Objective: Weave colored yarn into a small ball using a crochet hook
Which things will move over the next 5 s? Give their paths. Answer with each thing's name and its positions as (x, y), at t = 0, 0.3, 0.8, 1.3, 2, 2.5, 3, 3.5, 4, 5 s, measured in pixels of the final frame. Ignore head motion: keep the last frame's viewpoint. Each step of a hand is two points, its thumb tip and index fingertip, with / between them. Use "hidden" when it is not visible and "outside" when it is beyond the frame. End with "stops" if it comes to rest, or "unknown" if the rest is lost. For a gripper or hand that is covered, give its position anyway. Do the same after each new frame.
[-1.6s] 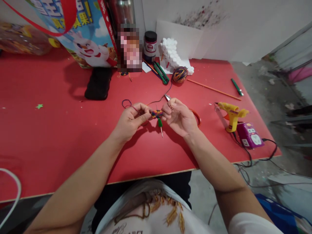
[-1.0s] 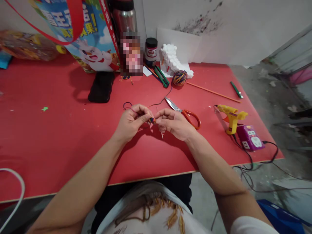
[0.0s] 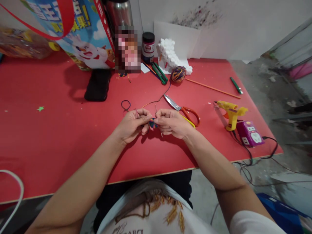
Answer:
small multicolored woven yarn piece: (152, 124) (152, 120) (152, 119) (153, 119) (153, 116) (153, 114) stops
left hand: (157, 116)/(150, 118) (155, 114)/(147, 114) (153, 115)/(146, 114) (152, 118)/(152, 115) (152, 117)/(152, 118) (149, 113)/(145, 116) (154, 114)/(147, 113) (155, 118)/(154, 108) (156, 118)/(153, 111) (152, 119)/(153, 110)
right hand: (152, 121)/(160, 119) (155, 116)/(156, 116) (154, 119)/(158, 118) (153, 120)/(159, 117) (155, 119)/(160, 116) (161, 116)/(158, 120) (158, 120)/(156, 117) (156, 117)/(155, 114) (160, 115)/(160, 116) (163, 113)/(159, 99)

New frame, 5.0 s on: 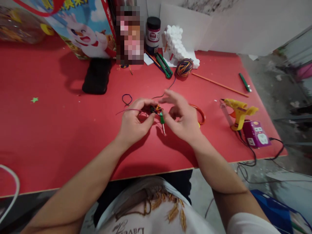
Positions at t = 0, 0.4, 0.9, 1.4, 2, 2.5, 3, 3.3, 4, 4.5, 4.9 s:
small multicolored woven yarn piece: (156, 109) (150, 109) (152, 113) (153, 113) (153, 115) (154, 116) (154, 115) (150, 115) (151, 116) (155, 110) (160, 111)
left hand: (155, 115)/(157, 106) (152, 112)/(153, 102) (151, 116)/(155, 105) (154, 116)/(156, 105) (153, 117)/(157, 114) (155, 118)/(155, 113) (160, 119)/(157, 113) (157, 118)/(155, 116) (157, 120)/(155, 116) (156, 114)/(155, 104) (156, 109)/(157, 99)
right hand: (167, 110)/(165, 94) (159, 112)/(157, 113) (159, 116)/(154, 119) (162, 116)/(157, 118) (156, 116)/(156, 120) (158, 116)/(159, 121) (158, 115)/(157, 119) (156, 115)/(156, 118) (158, 115)/(160, 120) (159, 113)/(156, 115) (162, 112)/(162, 113)

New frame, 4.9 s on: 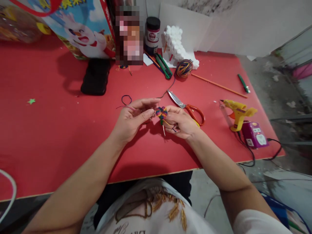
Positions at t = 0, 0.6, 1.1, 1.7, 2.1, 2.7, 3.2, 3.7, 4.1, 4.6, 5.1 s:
small multicolored woven yarn piece: (161, 112) (158, 111) (157, 110) (156, 112) (160, 112) (151, 116) (152, 119) (151, 114) (153, 116) (151, 115) (150, 117)
left hand: (156, 110)/(157, 101) (156, 109)/(151, 108) (158, 110)/(154, 108) (148, 106)/(145, 104) (126, 69)/(119, 64) (155, 120)/(157, 115) (157, 117)/(155, 115) (156, 118)/(159, 109) (153, 114)/(158, 110) (152, 116)/(154, 115) (150, 118)/(152, 118)
right hand: (163, 114)/(163, 114) (158, 110)/(159, 113) (158, 111)/(158, 114) (159, 113)/(156, 116) (161, 110)/(162, 113) (155, 118)/(155, 121) (155, 116)/(154, 120) (155, 114)/(154, 117) (155, 115)/(153, 117) (155, 115)/(154, 117) (155, 116)/(155, 120)

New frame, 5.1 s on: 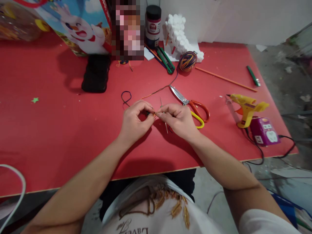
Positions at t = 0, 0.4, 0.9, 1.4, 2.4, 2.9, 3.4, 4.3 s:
small multicolored woven yarn piece: (151, 114) (153, 114) (144, 109) (142, 108) (145, 107) (149, 112) (149, 110) (153, 116)
left hand: (151, 115)/(154, 115) (152, 115)/(154, 115) (145, 112)/(145, 111) (141, 108)/(142, 108) (144, 111)/(147, 111) (147, 114)/(150, 114) (151, 116)/(150, 108) (156, 115)/(154, 114)
right hand: (157, 113)/(157, 117) (157, 112)/(157, 116) (149, 99)/(139, 89) (147, 60)/(135, 40) (150, 112)/(152, 114) (152, 117)/(155, 121) (156, 109)/(156, 113) (152, 109)/(151, 111)

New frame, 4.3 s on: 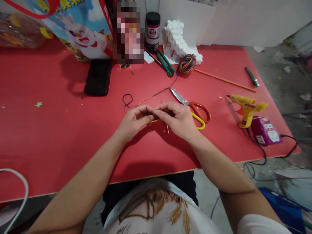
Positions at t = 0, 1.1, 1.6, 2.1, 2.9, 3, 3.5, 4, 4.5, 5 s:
small multicolored woven yarn piece: (155, 118) (153, 112) (154, 113) (154, 111) (150, 107) (150, 108) (150, 107) (149, 105) (157, 117) (156, 116)
green-handled crochet hook: (166, 123) (165, 114) (205, 100) (175, 119) (173, 125) (174, 124) (172, 124) (170, 126) (177, 122) (173, 117)
left hand: (157, 117)/(155, 116) (153, 113)/(150, 111) (153, 112)/(151, 113) (152, 111)/(150, 111) (148, 110)/(146, 109) (148, 110)/(146, 110) (149, 110)/(146, 110) (147, 108)/(144, 107) (156, 119)/(153, 119) (156, 119)/(151, 116)
right hand: (154, 111)/(153, 113) (168, 120)/(170, 121) (189, 96)/(196, 99) (162, 113)/(153, 108) (168, 118)/(154, 115) (169, 117)/(155, 115) (169, 118)/(154, 115) (165, 120)/(153, 115) (169, 112)/(157, 99) (166, 113)/(157, 102)

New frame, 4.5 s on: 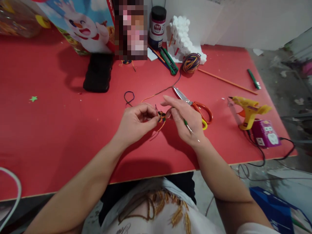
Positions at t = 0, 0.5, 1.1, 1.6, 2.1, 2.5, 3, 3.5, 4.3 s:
small multicolored woven yarn piece: (161, 116) (160, 115) (159, 113) (158, 116) (159, 115) (159, 119) (158, 120) (159, 124) (163, 127)
green-handled crochet hook: (185, 123) (179, 117) (167, 122) stops
left hand: (160, 118)/(157, 118) (160, 118)/(155, 116) (159, 116)/(154, 114) (159, 116)/(153, 114) (157, 117)/(157, 119) (158, 120)/(157, 120) (160, 118)/(154, 116) (164, 122)/(157, 118) (166, 125)/(162, 117)
right hand: (175, 112)/(163, 98) (170, 112)/(162, 100) (167, 117)/(155, 112) (162, 123)/(158, 115) (160, 114)/(159, 116) (161, 114)/(163, 114) (162, 115)/(162, 115) (168, 112)/(162, 95) (162, 114)/(163, 119)

